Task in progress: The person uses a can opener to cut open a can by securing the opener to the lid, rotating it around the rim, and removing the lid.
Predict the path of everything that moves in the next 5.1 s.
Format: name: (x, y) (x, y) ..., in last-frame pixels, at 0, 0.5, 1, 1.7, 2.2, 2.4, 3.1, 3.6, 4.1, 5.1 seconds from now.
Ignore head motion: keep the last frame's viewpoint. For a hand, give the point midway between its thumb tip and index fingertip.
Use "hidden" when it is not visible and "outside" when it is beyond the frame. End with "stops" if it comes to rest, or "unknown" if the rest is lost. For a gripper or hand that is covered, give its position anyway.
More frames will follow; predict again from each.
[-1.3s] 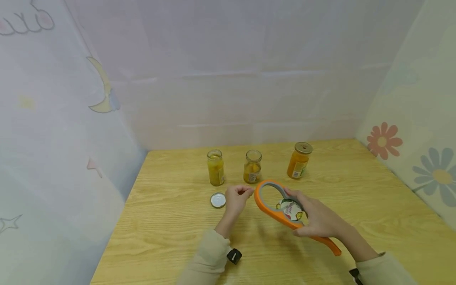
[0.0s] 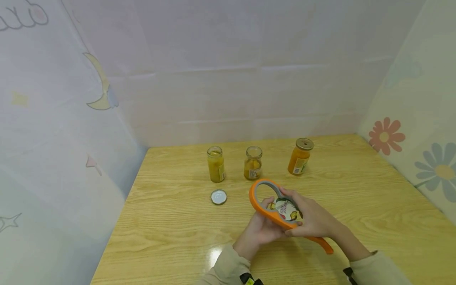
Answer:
orange and gray jar opener: (284, 214) (283, 214) (281, 214) (283, 214) (282, 213) (286, 208) (286, 208) (287, 210) (290, 216) (293, 225)
white jar lid with fruit print: (286, 210) (285, 211) (284, 211) (284, 214) (281, 211) (278, 205) (272, 201) (265, 200) (260, 193) (260, 190)
left hand: (290, 200) (288, 201) (286, 201) (289, 202) (286, 200) (280, 198) (277, 199) (269, 195) (266, 186) (266, 187)
right hand: (287, 211) (286, 211) (286, 212) (289, 215) (289, 211) (294, 209) (295, 208) (294, 210) (295, 216) (297, 225)

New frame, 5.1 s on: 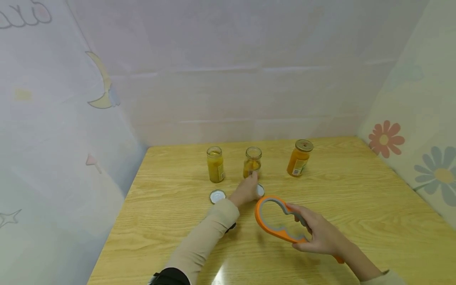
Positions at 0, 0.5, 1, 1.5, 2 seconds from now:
orange and gray jar opener: (291, 226) (294, 227) (298, 231) (300, 236) hidden
left hand: (265, 188) (267, 190) (282, 185) (293, 168) unknown
right hand: (295, 226) (298, 227) (301, 232) (303, 236) unknown

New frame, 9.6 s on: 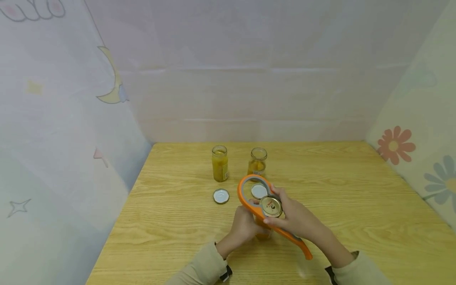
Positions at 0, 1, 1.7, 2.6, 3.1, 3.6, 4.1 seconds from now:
orange and gray jar opener: (269, 211) (269, 212) (274, 212) (277, 215) stops
gold metal jar lid: (271, 207) (270, 207) (277, 207) (279, 209) stops
left hand: (272, 219) (274, 219) (281, 219) stops
right hand: (273, 204) (273, 204) (279, 203) (281, 208) (283, 209) stops

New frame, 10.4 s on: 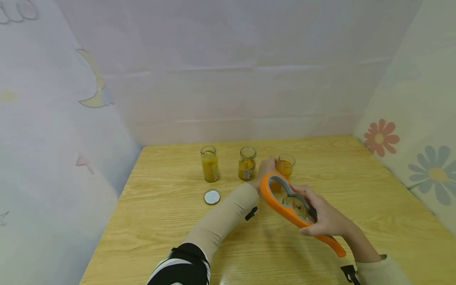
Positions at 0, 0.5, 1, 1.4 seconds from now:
glass jar of orange fruit: (282, 173) (286, 161) (287, 159) hidden
left hand: (289, 170) (292, 163) (293, 161) unknown

